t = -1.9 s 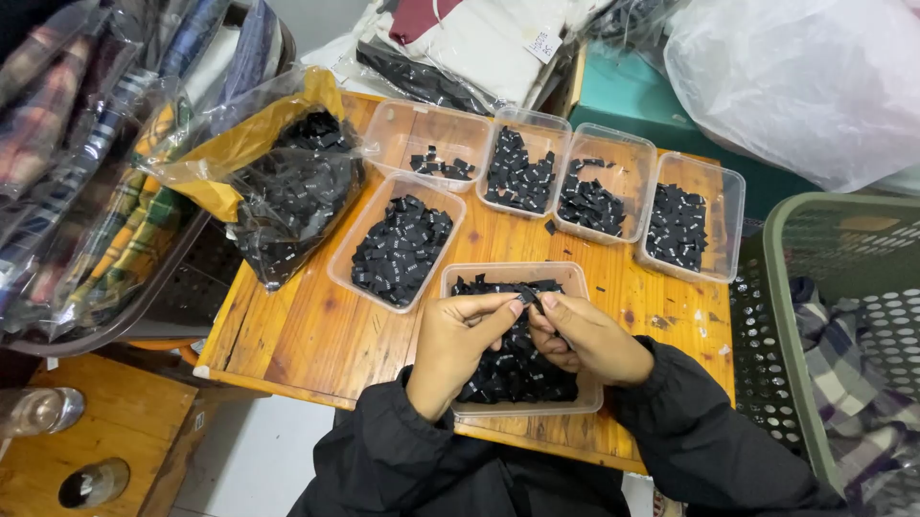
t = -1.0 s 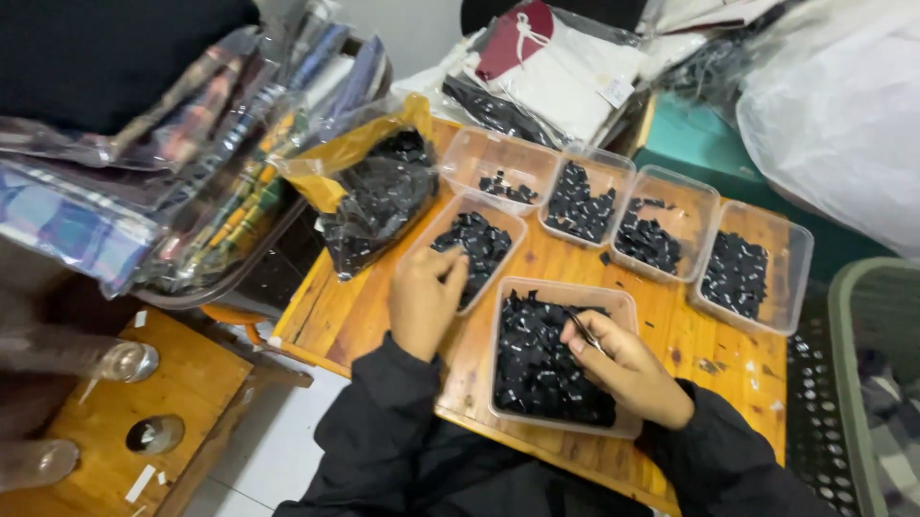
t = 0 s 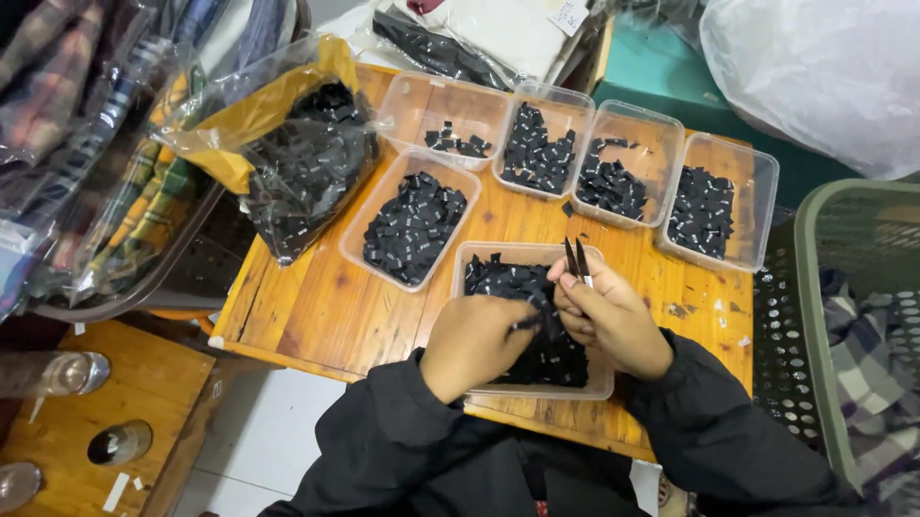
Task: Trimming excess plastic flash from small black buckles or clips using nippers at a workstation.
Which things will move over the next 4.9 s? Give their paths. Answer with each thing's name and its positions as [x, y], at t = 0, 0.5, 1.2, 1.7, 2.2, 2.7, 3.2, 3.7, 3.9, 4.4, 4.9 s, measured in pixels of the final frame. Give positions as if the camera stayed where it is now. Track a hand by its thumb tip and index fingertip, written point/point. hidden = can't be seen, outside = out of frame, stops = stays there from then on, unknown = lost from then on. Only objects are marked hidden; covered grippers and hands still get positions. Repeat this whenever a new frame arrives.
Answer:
small thread snips: [579, 267] [576, 277] [583, 271] [583, 273] [573, 276] [572, 278] [563, 297] [552, 299] [551, 298] [551, 301] [569, 286]
left hand: [528, 335]/[532, 325] [523, 293]/[539, 287] [521, 303]/[533, 305] [539, 338]/[549, 280] [538, 301]/[544, 283] [542, 300]/[551, 300] [529, 285]/[534, 293] [530, 284]/[541, 290] [529, 283]/[542, 289] [528, 286]/[542, 287] [524, 282]/[528, 271]
right hand: [566, 277]/[551, 271] [546, 296]/[543, 286] [560, 283]/[550, 275] [554, 286]/[552, 285] [548, 291]/[545, 286] [548, 294]/[546, 292] [565, 270]/[540, 305] [546, 274]/[548, 318] [544, 275]/[549, 318] [545, 276]/[552, 319] [532, 312]/[532, 292]

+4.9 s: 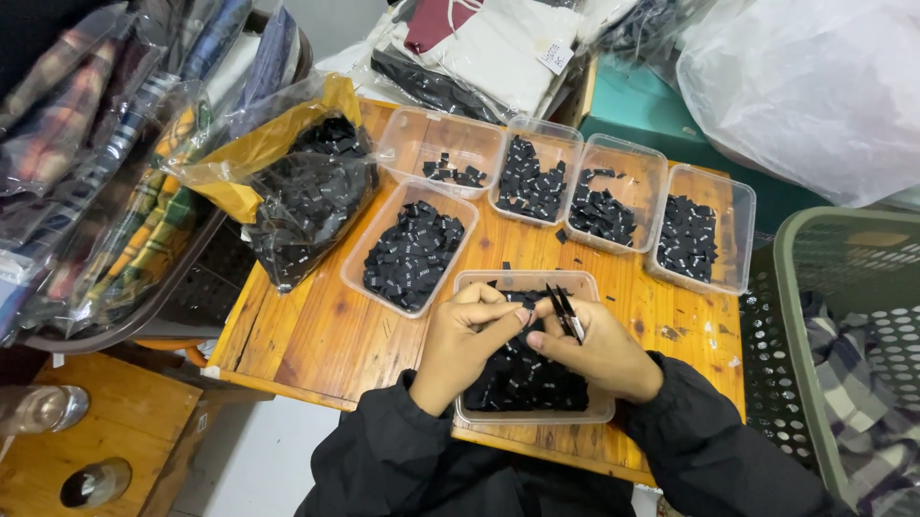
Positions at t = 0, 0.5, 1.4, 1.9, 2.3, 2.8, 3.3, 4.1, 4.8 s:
left hand: [524, 311]/[527, 301] [532, 329]/[528, 321] [542, 299]/[546, 290] [532, 293]/[535, 290] [540, 297]/[545, 291] [534, 297]/[538, 291] [533, 299]/[537, 293] [536, 305]/[542, 296] [522, 299]/[528, 293]
right hand: [531, 340]/[531, 320] [547, 316]/[541, 313] [559, 296]/[539, 331] [555, 292]/[546, 332] [553, 292]/[549, 334] stops

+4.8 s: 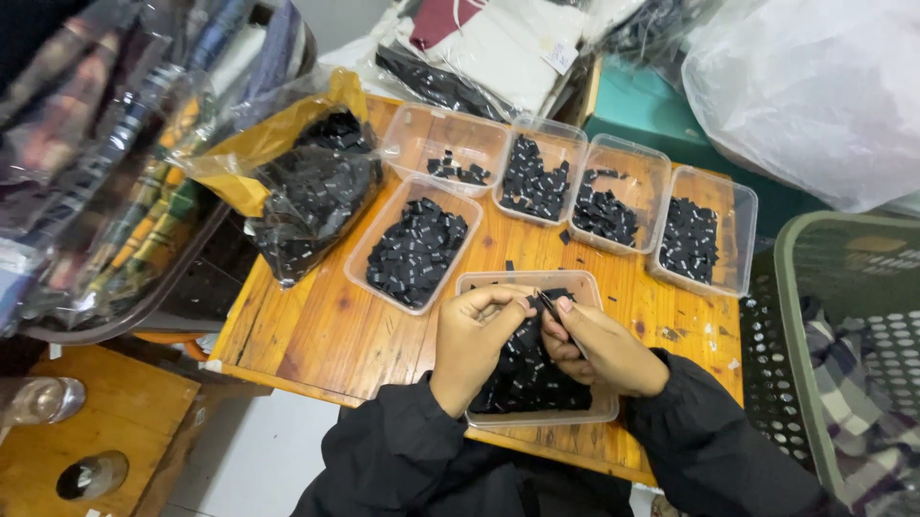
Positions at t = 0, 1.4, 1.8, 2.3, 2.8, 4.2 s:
small thread snips: [561, 320] [555, 329] [557, 330] [595, 305] [583, 317] [576, 330]
small black tag: [532, 296] [409, 245] hidden hidden hidden hidden
left hand: [528, 298]/[533, 292] [394, 241]/[414, 235] [381, 247]/[388, 220] [535, 338]/[530, 299] [535, 354]/[548, 340] [526, 252]/[523, 252]
right hand: [560, 295]/[557, 339] [553, 306]/[551, 348] [553, 308]/[551, 348] [607, 270]/[583, 315] [598, 280]/[565, 326] [580, 293]/[558, 340]

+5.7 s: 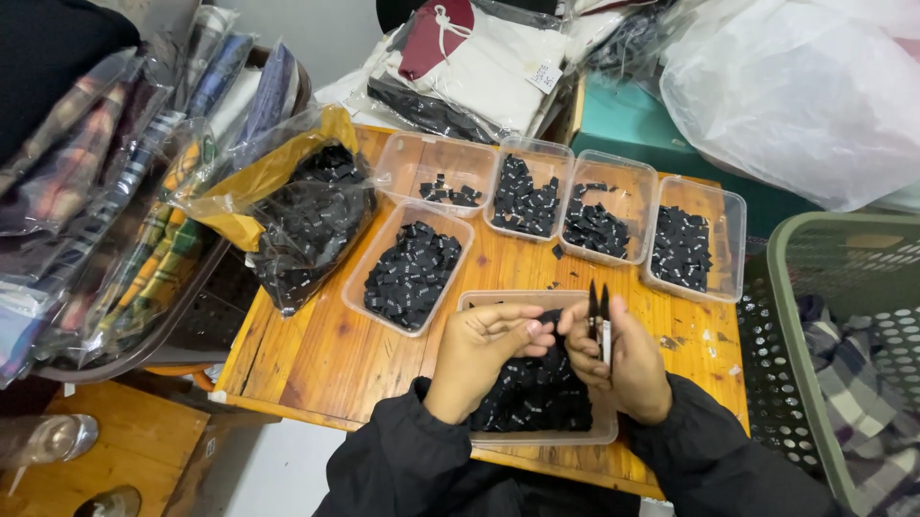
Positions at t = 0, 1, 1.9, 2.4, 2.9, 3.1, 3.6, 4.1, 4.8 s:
small thread snips: [602, 320] [564, 337] [564, 337] [561, 335] [566, 333] [575, 312] [584, 320] [587, 307] [589, 304]
right hand: [609, 290]/[562, 322] [561, 311]/[562, 359] [557, 312]/[568, 357] [556, 311]/[568, 358] [563, 304]/[562, 353] [550, 316]/[561, 340] [546, 335]/[550, 330] [563, 318]/[558, 317] [563, 312]/[558, 313]

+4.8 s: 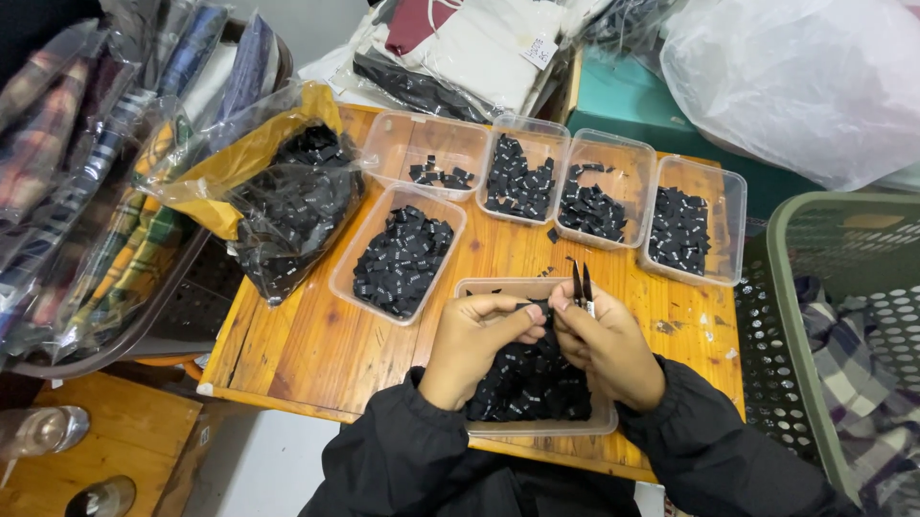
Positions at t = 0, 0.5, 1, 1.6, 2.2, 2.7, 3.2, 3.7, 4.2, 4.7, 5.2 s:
small thread snips: [584, 292] [584, 296] [587, 292] [565, 324] [563, 322] [586, 299] [725, 231] [709, 244] [587, 312] [578, 313] [580, 309]
small black tag: [542, 307] [542, 306] [540, 304] [537, 297] [539, 298] [542, 308] [698, 219] hidden hidden hidden hidden
left hand: [541, 310]/[541, 305] [538, 311]/[537, 305] [540, 309]/[540, 301] [536, 302]/[534, 290] [540, 304]/[539, 291] [534, 313]/[541, 306] [556, 337]/[564, 324] [536, 345]/[536, 344] [526, 315]/[536, 303] [523, 310]/[540, 298] [520, 322]/[538, 292]
right hand: [557, 301]/[552, 301] [553, 306]/[549, 305] [557, 306]/[552, 300] [562, 295]/[543, 338] [560, 291]/[553, 337] [557, 308]/[547, 305] [693, 222]/[695, 222] [678, 225]/[664, 228] [554, 319]/[546, 300] [540, 327]/[542, 317] [546, 320]/[544, 319]

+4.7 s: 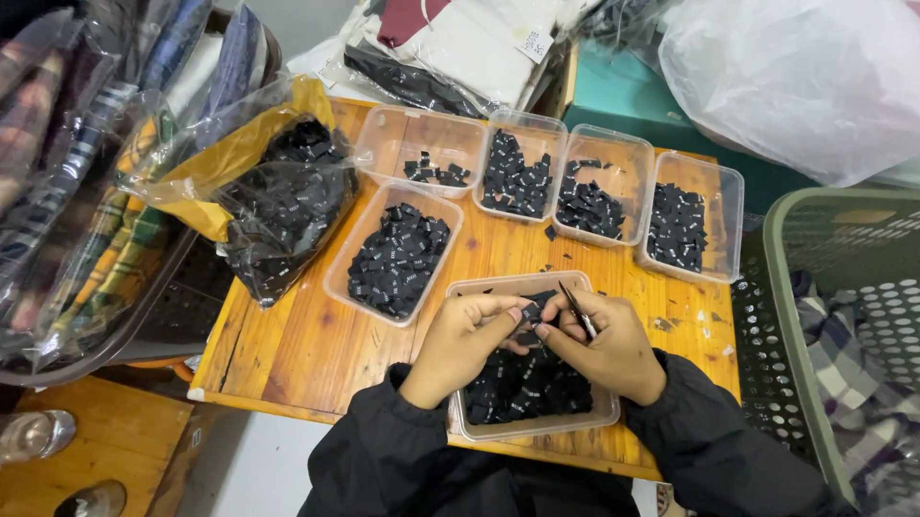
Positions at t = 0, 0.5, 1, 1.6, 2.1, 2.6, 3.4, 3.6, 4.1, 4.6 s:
small thread snips: [579, 313] [581, 309] [585, 307] [561, 325] stops
left hand: [524, 311]/[540, 298] [521, 324]/[539, 292] [543, 321]/[547, 311] [531, 312]/[531, 306] stops
right hand: [541, 327]/[543, 317] [547, 320]/[544, 320] [547, 312]/[542, 309] [569, 304]/[549, 351] [558, 300]/[557, 355] stops

